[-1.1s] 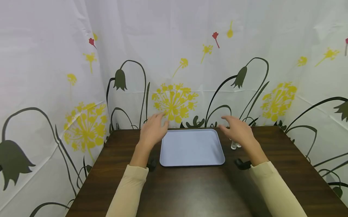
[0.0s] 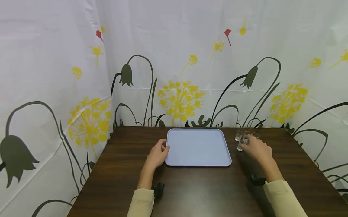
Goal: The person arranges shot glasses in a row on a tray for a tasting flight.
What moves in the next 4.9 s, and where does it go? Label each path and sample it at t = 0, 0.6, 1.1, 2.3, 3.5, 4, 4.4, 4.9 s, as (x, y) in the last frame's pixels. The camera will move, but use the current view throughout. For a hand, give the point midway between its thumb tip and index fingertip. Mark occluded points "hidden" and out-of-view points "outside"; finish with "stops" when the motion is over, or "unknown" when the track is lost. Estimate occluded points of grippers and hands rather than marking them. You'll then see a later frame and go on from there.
clear shot glass: (241, 146) (241, 145) (241, 145) (219, 130) (191, 133) (183, 137) (179, 139) (177, 140)
left hand: (162, 143) (159, 147) (161, 150) stops
right hand: (234, 141) (233, 143) (232, 142) (210, 128) (182, 132) (174, 136) (171, 137) (170, 138)

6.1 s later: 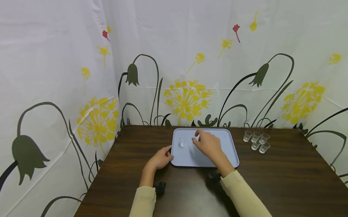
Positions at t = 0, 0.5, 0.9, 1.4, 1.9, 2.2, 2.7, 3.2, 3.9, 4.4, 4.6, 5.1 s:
clear shot glass: (256, 145) (256, 145) (256, 145) (256, 145) (256, 145) (256, 145) (256, 145) (256, 145) (255, 140) (255, 139) (255, 139) (252, 136)
right hand: (187, 138) (212, 135) (231, 133) (249, 136) (248, 138) (249, 139) (249, 140) (248, 142) (244, 140) (245, 140) (245, 140) (244, 137)

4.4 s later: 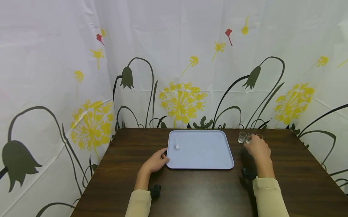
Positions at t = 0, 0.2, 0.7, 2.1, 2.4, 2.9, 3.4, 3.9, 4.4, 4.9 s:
clear shot glass: (249, 140) (249, 139) (246, 137) (202, 139) (197, 138) (190, 141) (186, 144) stops
right hand: (240, 141) (240, 141) (238, 138) (194, 134) (188, 135) (182, 137) (178, 141) (177, 141) (177, 141) (179, 138)

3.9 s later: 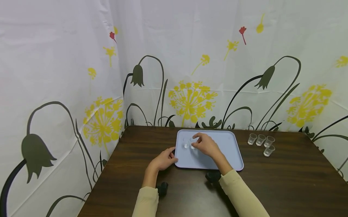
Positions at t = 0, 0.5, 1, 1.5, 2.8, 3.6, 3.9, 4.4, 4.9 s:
clear shot glass: (269, 151) (269, 151) (269, 151) (269, 151) (269, 151) (268, 149) (268, 149) (267, 147) (264, 141)
right hand: (185, 140) (185, 140) (188, 137) (206, 133) (270, 135) unknown

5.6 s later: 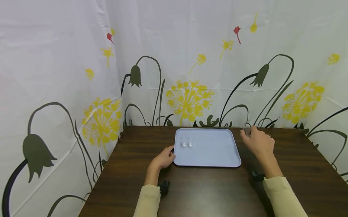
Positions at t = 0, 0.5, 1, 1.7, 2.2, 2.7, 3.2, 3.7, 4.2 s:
clear shot glass: (247, 131) (234, 129) (221, 130) (208, 134) (203, 139) (200, 141) stops
right hand: (238, 132) (226, 131) (213, 131) (197, 135) (193, 139) (192, 141) stops

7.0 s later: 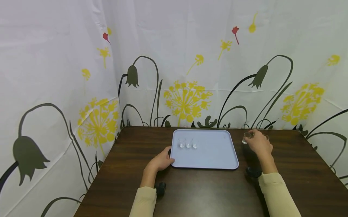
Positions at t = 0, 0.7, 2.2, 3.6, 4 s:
clear shot glass: (246, 138) (242, 137) (235, 134) (219, 136) (212, 139)
right hand: (239, 135) (234, 137) (228, 132) (209, 135) (203, 138)

